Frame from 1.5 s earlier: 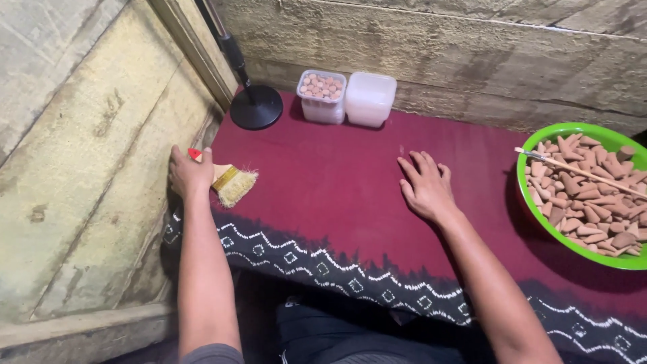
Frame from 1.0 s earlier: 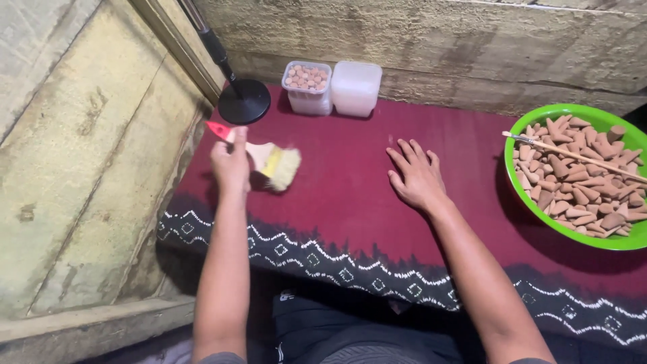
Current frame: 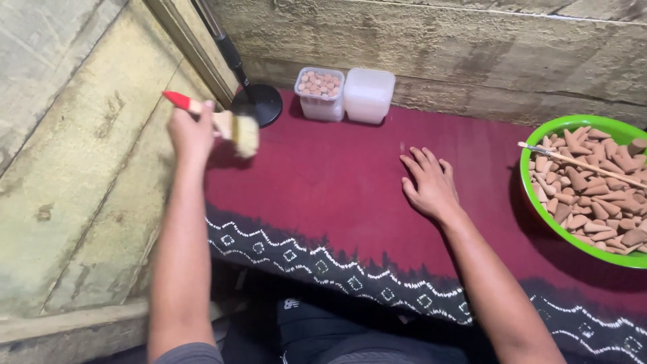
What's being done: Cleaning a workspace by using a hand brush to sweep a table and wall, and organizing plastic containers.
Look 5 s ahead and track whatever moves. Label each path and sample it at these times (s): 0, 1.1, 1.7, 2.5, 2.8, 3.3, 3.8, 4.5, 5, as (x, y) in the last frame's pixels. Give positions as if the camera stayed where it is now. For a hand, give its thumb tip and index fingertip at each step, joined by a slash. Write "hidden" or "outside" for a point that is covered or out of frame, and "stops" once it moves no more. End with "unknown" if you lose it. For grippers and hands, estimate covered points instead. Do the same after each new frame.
wide paintbrush with red-tipped handle: (219, 122) (224, 124) (227, 139) (317, 167) (202, 163) (327, 187) (160, 181) (236, 212) (193, 161)
left hand: (210, 106)/(202, 111) (216, 107)/(207, 118) (213, 128)/(203, 135) (303, 153)/(300, 156) (193, 141)/(189, 153) (310, 170)/(311, 177) (155, 162)/(146, 169) (223, 194)/(224, 194) (176, 148)/(176, 150)

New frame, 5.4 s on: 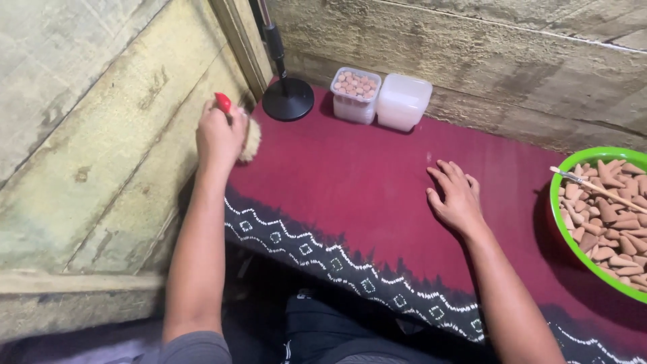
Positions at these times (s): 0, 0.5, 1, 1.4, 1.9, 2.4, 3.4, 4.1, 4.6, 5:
wide paintbrush with red-tipped handle: (238, 123) (361, 171) (327, 284) (338, 315) (358, 304) (391, 332) (338, 292) (349, 175) (313, 162) (289, 147)
left hand: (236, 108)/(233, 112) (369, 177)/(360, 158) (251, 159)/(236, 143) (238, 159)/(223, 154) (239, 161)/(225, 162) (238, 160)/(223, 157) (239, 161)/(226, 162) (231, 167)/(224, 161) (214, 174)/(218, 181) (213, 174)/(218, 182)
right hand: (430, 191)/(429, 171) (360, 188)/(358, 175) (323, 297)/(318, 286) (340, 316)/(319, 313) (346, 313)/(339, 304) (391, 348)/(376, 335) (333, 305)/(323, 290) (341, 179)/(337, 175) (304, 166)/(305, 166) (283, 154)/(281, 151)

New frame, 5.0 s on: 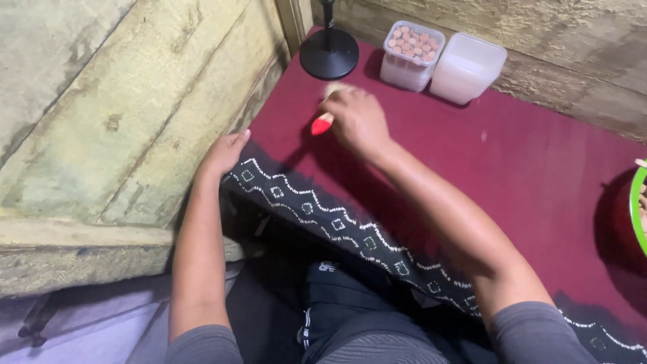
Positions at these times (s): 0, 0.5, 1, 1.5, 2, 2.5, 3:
wide paintbrush with red-tipped handle: (335, 107) (313, 93) (296, 102) (268, 151) (251, 209) (286, 234) (373, 261)
right hand: (327, 115)/(324, 112) (308, 104)/(299, 98) (285, 111)/(281, 108) (267, 160)/(262, 160) (244, 224)/(253, 225) (281, 248)/(283, 249) (369, 273)/(360, 265)

